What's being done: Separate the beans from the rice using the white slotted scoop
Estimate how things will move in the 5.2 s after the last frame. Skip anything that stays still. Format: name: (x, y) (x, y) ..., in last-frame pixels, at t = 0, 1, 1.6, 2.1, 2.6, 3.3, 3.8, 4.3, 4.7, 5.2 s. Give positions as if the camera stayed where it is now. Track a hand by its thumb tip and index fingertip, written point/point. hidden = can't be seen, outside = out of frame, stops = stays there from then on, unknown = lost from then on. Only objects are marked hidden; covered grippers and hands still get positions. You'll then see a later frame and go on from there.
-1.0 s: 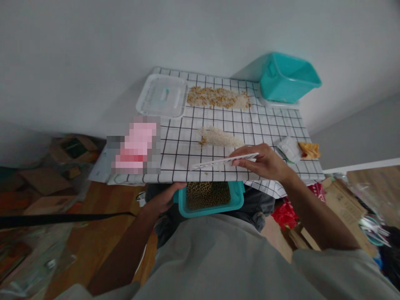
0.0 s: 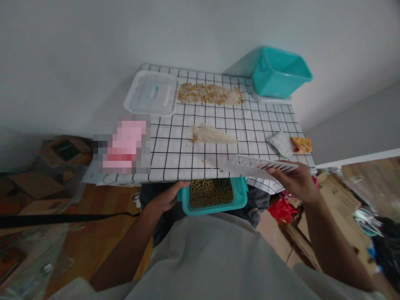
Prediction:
white slotted scoop: (258, 167) (240, 143) (242, 155) (237, 148) (220, 123) (214, 129) (215, 133) (214, 133) (215, 138) (223, 143)
right hand: (268, 172)/(263, 167) (252, 145)/(247, 141) (251, 159)/(245, 154) (247, 150)/(241, 145) (233, 122)/(228, 121) (225, 128)/(221, 127) (226, 135)/(221, 132) (225, 134)/(220, 132) (226, 139)/(221, 136) (233, 146)/(229, 142)

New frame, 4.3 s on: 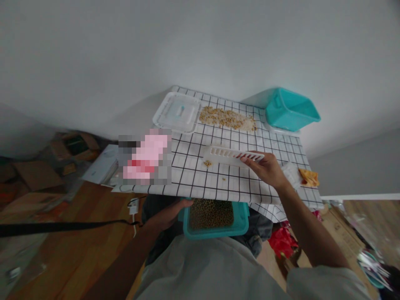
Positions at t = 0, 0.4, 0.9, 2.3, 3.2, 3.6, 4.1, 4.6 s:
white slotted scoop: (232, 157) (233, 162) (239, 167) (249, 187) (235, 187) (236, 168) (240, 178) (243, 185)
right hand: (242, 160)/(237, 157) (243, 165)/(238, 161) (249, 172)/(244, 168) (259, 196)/(254, 190) (246, 194)/(239, 188) (247, 178)/(243, 172) (247, 185)/(243, 180) (253, 191)/(248, 188)

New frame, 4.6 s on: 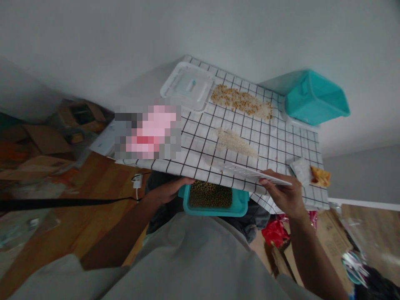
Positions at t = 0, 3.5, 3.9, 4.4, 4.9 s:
white slotted scoop: (251, 174) (356, 189) (352, 147) (345, 134) (328, 108)
teal tub of beans: (214, 197) (310, 189) (327, 148) (320, 140) (323, 140)
left hand: (196, 182)/(196, 183) (286, 166)/(280, 153) (327, 118)/(311, 129) (318, 110)/(309, 118) (309, 85)/(302, 81)
right hand: (261, 182)/(256, 178) outside/(379, 178) (377, 142)/(364, 143) (367, 129)/(354, 130) (343, 102)/(330, 105)

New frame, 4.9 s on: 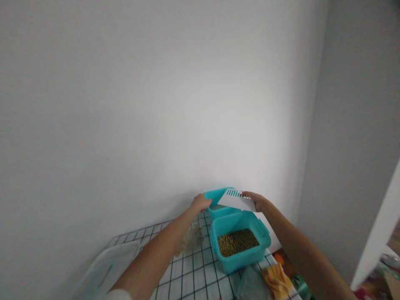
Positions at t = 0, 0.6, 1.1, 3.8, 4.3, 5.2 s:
white slotted scoop: (238, 200) (235, 201) (214, 205) outside outside outside
teal tub of rice: (220, 203) (221, 202) (197, 209) outside outside outside
left hand: (212, 202)/(209, 200) (210, 197)/(208, 195) (184, 200)/(182, 200) outside outside outside
right hand: (240, 194)/(239, 197) (239, 194)/(238, 198) (221, 195)/(219, 198) outside (140, 294)/(141, 286) outside/(147, 296)

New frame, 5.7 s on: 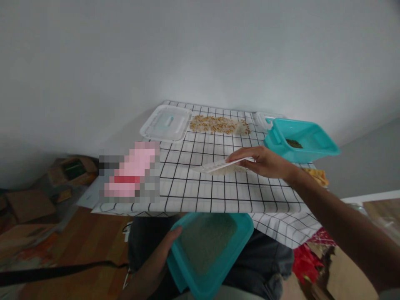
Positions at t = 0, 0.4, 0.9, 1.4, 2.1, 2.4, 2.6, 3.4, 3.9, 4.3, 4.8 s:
white slotted scoop: (224, 166) (240, 164) (241, 175) (236, 179) (234, 192) (227, 200) (223, 204) (211, 170) (207, 197) (202, 209) (200, 182)
teal tub of rice: (209, 248) (210, 246) (215, 244) (222, 242) (221, 240) (217, 239) (216, 238) (215, 237) (207, 236) stops
small pile of white rice: (226, 170) (226, 174) (222, 176) (220, 180) (214, 181) (210, 177) (210, 176) (217, 192) stops
left hand: (181, 222)/(190, 222) (183, 224)/(192, 223) (187, 223)/(196, 221) (197, 228)/(205, 221) (198, 221)/(207, 218) (196, 218)/(203, 213) (195, 217)/(203, 213) (191, 215)/(199, 211) (184, 215)/(193, 214) stops
right hand: (239, 164)/(228, 161) (254, 167)/(242, 160) (259, 184)/(246, 174) (246, 190)/(237, 176) (245, 211)/(236, 192) (242, 227)/(232, 205) (233, 236)/(229, 211) (229, 180)/(215, 172) (229, 217)/(214, 202) (216, 238)/(205, 217) (222, 204)/(209, 187)

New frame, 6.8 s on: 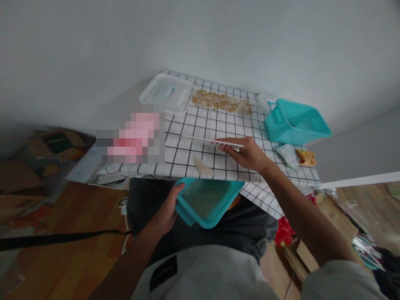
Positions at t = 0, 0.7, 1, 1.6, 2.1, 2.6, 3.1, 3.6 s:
white slotted scoop: (211, 142) (214, 168) (214, 171) (213, 176) (198, 153) (202, 177) (277, 162) (306, 211)
teal tub of rice: (207, 199) (204, 199) (204, 199) (203, 199) (205, 199) (200, 198) (203, 209) (237, 243)
small pile of white rice: (203, 167) (205, 173) (205, 174) (204, 179) hidden hidden hidden hidden
left hand: (184, 184)/(193, 185) (182, 183)/(191, 183) (182, 182)/(190, 184) (182, 182)/(190, 185) (182, 183)/(191, 183) (177, 183)/(187, 183) (178, 196)/(188, 198) (209, 204)/(215, 211)
right hand: (222, 149)/(212, 142) (228, 174)/(215, 167) (230, 177)/(217, 170) (227, 185)/(214, 176) (212, 159)/(200, 153) (220, 183)/(204, 175) (279, 183)/(276, 172) (328, 212)/(317, 198)

